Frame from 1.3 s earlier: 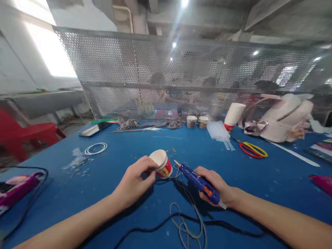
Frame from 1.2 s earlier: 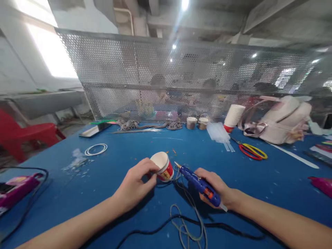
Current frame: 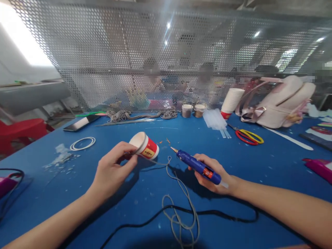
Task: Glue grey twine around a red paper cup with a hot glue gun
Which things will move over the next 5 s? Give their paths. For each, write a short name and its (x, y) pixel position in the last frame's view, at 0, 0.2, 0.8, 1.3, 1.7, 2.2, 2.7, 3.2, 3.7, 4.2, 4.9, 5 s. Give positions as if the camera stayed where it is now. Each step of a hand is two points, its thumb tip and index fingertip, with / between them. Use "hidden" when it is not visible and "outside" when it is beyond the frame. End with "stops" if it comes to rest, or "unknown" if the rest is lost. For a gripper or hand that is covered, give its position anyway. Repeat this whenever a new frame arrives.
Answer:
red and white paper cup: (145, 147) (145, 147) (143, 144) (151, 155) (149, 157) (149, 157) (152, 157) (153, 157) (154, 157) stops
blue hot glue gun: (199, 167) (204, 167) (195, 162) (185, 179) (183, 171) (177, 177) (172, 183) (170, 187) (172, 187) (175, 184) (176, 185) (173, 190)
grey twine strand: (181, 207) (183, 211) (179, 213) (179, 219) (178, 216) (181, 226) (181, 229) (183, 232) (182, 232) (182, 229) stops
left hand: (137, 156)/(140, 153) (136, 156)/(137, 154) (135, 152)/(136, 150) (142, 164)/(147, 162) (141, 164)/(146, 164) (144, 164)/(148, 163) (147, 164)/(149, 165) (147, 166)/(150, 164) (147, 167)/(149, 165) (146, 168)/(150, 166) stops
right hand: (197, 178)/(196, 169) (199, 179)/(198, 168) (193, 171)/(195, 165) (182, 190)/(181, 188) (176, 181)/(179, 182) (169, 184)/(177, 191) (169, 191)/(173, 194) (173, 195)/(171, 191) (174, 195)/(173, 192) (174, 192)/(175, 190) (175, 192)/(178, 191) (174, 198)/(175, 196)

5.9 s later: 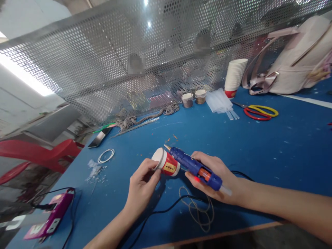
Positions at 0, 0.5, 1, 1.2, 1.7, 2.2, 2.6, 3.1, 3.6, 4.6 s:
red and white paper cup: (166, 163) (160, 165) (165, 171) (166, 172) (167, 175) (166, 169) (162, 164) stops
blue hot glue gun: (195, 167) (173, 168) (172, 162) (173, 162) (173, 164) (192, 161) (194, 169) (190, 176) (192, 176) (191, 181)
left hand: (160, 169)/(163, 171) (164, 169)/(166, 172) (165, 172)/(168, 176) (165, 172)/(169, 175) (165, 172)/(168, 176) (159, 170)/(162, 175) stops
right hand: (190, 178)/(192, 173) (169, 177)/(170, 169) (171, 172)/(170, 165) (170, 174)/(170, 165) (171, 175)/(171, 168) (186, 171)/(190, 172) (189, 179)/(198, 180) (185, 184)/(196, 186) (189, 185)/(195, 186) (189, 188)/(193, 187)

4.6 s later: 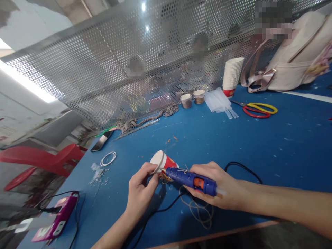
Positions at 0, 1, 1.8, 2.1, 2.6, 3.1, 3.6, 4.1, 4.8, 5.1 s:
red and white paper cup: (163, 164) (160, 168) (163, 174) (164, 174) (163, 173) (167, 168) (172, 175) (167, 169) (168, 168) (166, 163)
blue hot glue gun: (191, 181) (173, 168) (168, 163) (169, 161) (173, 159) (186, 157) (180, 158) (183, 157) (182, 163) (182, 171)
left hand: (158, 173)/(163, 174) (159, 171)/(163, 173) (161, 174)/(164, 178) (160, 174)/(163, 176) (157, 172)/(161, 174) (161, 173)/(165, 175) (168, 177)/(172, 182) (162, 172)/(164, 177) (168, 177)/(172, 179) (167, 175)/(170, 178)
right hand: (189, 188)/(193, 187) (170, 180)/(172, 171) (166, 176)/(167, 167) (168, 173)/(170, 167) (170, 170)/(171, 165) (180, 169)/(181, 164) (176, 170)/(177, 165) (177, 169)/(178, 164) (178, 175)/(179, 169) (177, 184)/(179, 178)

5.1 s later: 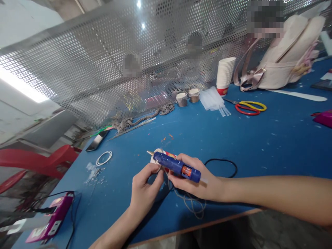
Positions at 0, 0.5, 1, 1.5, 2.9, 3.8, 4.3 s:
red and white paper cup: (161, 160) (156, 155) (156, 156) (157, 157) (157, 162) (157, 161) (161, 162)
blue hot glue gun: (176, 166) (183, 162) (181, 168) (180, 173) (182, 168) (186, 155) (174, 160)
left hand: (162, 171)/(165, 174) (152, 166)/(155, 167) (152, 166)/(155, 167) (153, 166)/(155, 168) (149, 169)/(155, 170) (148, 168)/(149, 169) (158, 168)/(159, 175)
right hand: (171, 179)/(173, 173) (177, 170)/(184, 171) (179, 177)/(184, 177) (182, 178)/(187, 179) (181, 174)/(187, 174) (180, 162)/(188, 165) (165, 175)/(168, 165)

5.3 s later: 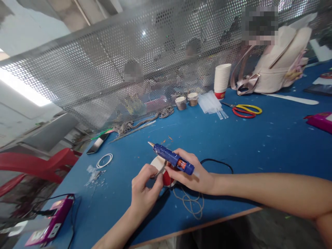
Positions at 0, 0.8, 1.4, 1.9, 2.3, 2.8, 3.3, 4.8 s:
red and white paper cup: (163, 172) (164, 177) (159, 169) (155, 159) (144, 154) (138, 153) stops
blue hot glue gun: (173, 158) (174, 157) (165, 148) (157, 142) (154, 138) (160, 152) (159, 155) (159, 155)
grey twine strand: (191, 202) (191, 200) (190, 198) (188, 191) (182, 169) (178, 163) stops
left hand: (160, 174)/(160, 183) (154, 171)/(157, 180) (151, 163)/(154, 158) (148, 155)/(149, 158) (137, 152)/(138, 154) (133, 156)/(133, 155) (134, 156)/(136, 157) (136, 158)/(138, 158)
right hand: (168, 170)/(169, 164) (169, 168)/(168, 163) (164, 161)/(164, 156) (156, 153)/(156, 149) (150, 146)/(152, 145) (157, 157)/(159, 157) (158, 161)/(158, 161) (158, 160)/(161, 160)

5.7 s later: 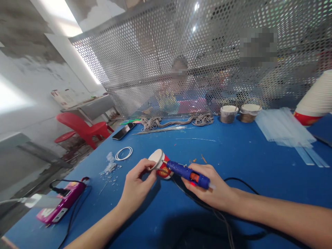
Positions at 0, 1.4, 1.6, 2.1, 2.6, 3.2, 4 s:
red and white paper cup: (161, 164) (162, 167) (163, 167) (170, 178) (177, 183) (176, 186) (174, 190)
blue hot glue gun: (188, 174) (189, 170) (194, 166) (188, 182) (190, 168) (189, 166) (188, 167)
grey twine strand: (216, 211) (214, 210) (214, 210) (229, 239) stops
left hand: (155, 169)/(158, 170) (152, 170)/(158, 171) (154, 170)/(159, 170) (167, 181)/(173, 182) (171, 185)/(177, 187) (169, 183)/(172, 188) (167, 185)/(170, 189)
right hand: (185, 182)/(189, 184) (184, 178)/(194, 184) (187, 171)/(196, 178) (179, 190)/(180, 181) (182, 177)/(183, 173) (181, 176)/(182, 173) (180, 179)/(181, 177)

